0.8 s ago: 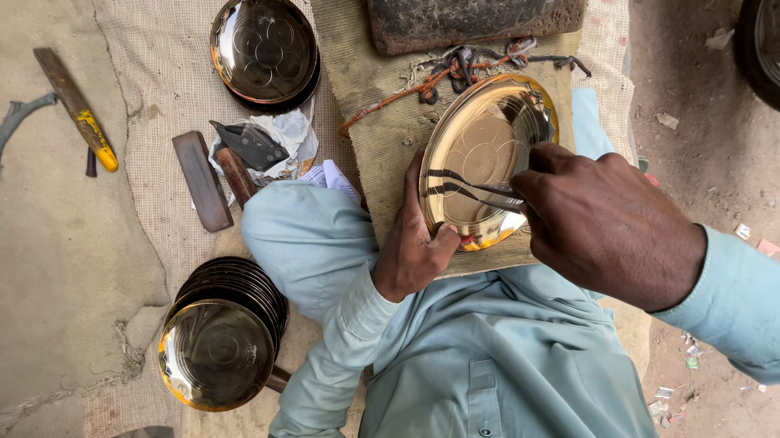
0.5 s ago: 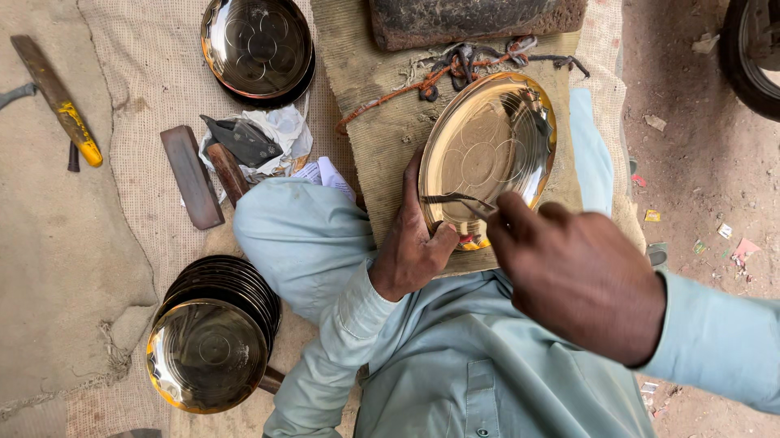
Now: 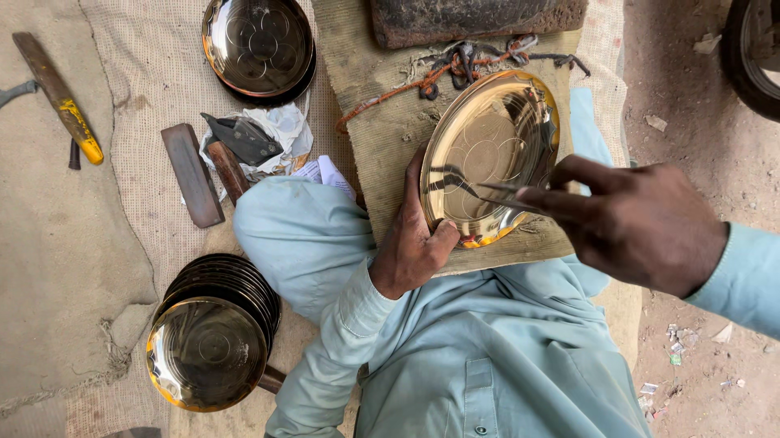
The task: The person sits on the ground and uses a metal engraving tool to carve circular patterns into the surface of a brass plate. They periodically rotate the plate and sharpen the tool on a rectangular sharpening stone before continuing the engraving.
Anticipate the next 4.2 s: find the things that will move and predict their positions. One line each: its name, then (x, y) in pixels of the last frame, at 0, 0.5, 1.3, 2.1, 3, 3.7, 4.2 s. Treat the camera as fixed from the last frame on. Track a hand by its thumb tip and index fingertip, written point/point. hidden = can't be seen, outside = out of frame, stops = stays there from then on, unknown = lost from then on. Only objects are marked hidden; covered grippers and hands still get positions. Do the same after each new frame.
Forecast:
shiny brass plate: (490, 159) (487, 154) (420, 158) (267, 41) stops
shiny brass plate: (206, 354) (206, 354) (206, 354) (211, 344) (484, 162) (529, 158) (530, 158)
two-pronged metal engraving compass: (530, 198) (512, 208) (623, 209) (594, 236) (626, 253) (573, 243) (538, 203)
left hand: (447, 223)/(429, 142) (447, 220)/(427, 141) (376, 203)/(363, 153) (190, 309)/(149, 300) (413, 189)/(400, 142) (463, 185)/(446, 130) (462, 186)/(447, 128)
right hand: (559, 233)/(512, 196) (529, 224)/(550, 234) (596, 234)/(609, 181) (591, 259)/(591, 227) (612, 282)/(623, 229) (571, 268)/(566, 225) (592, 224)/(549, 203)

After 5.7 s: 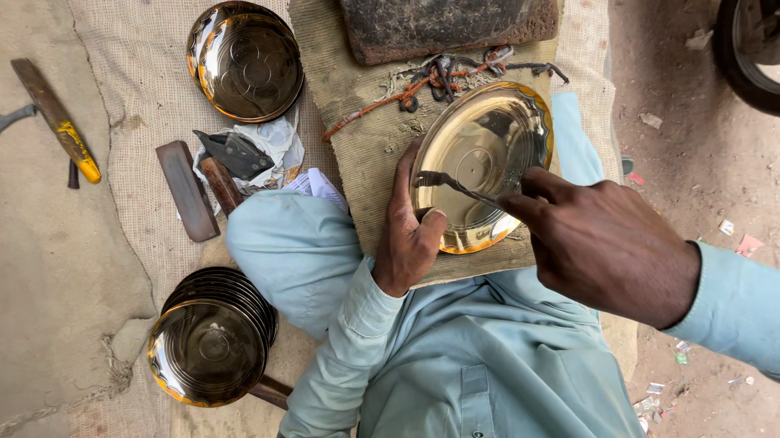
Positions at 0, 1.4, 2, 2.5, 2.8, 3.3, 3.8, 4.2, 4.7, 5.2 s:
shiny brass plate: (481, 167) (472, 167) (470, 168) (481, 188) (488, 189) (454, 170) (452, 164) (456, 166) (446, 165) (447, 167)
two-pronged metal engraving compass: (497, 201) (529, 201) (476, 182) (588, 185) (566, 85) (566, 211) (525, 240) (528, 237) (512, 248) (509, 249)
left hand: (436, 215)/(422, 137) (437, 206)/(422, 135) (433, 213)/(423, 134) (443, 221)/(425, 160) (443, 231)/(443, 178) (418, 203)/(407, 164) (422, 210)/(397, 154) (424, 225)/(417, 170) (423, 225)/(392, 169) (424, 227)/(390, 173)
right hand: (559, 241)/(510, 193) (527, 224)/(535, 200) (522, 198)/(533, 195) (540, 216)/(570, 192) (543, 124)/(571, 100) (558, 241)/(567, 190) (525, 269)/(526, 227) (529, 265)/(530, 225) (512, 275)/(509, 232) (511, 275)/(506, 232)

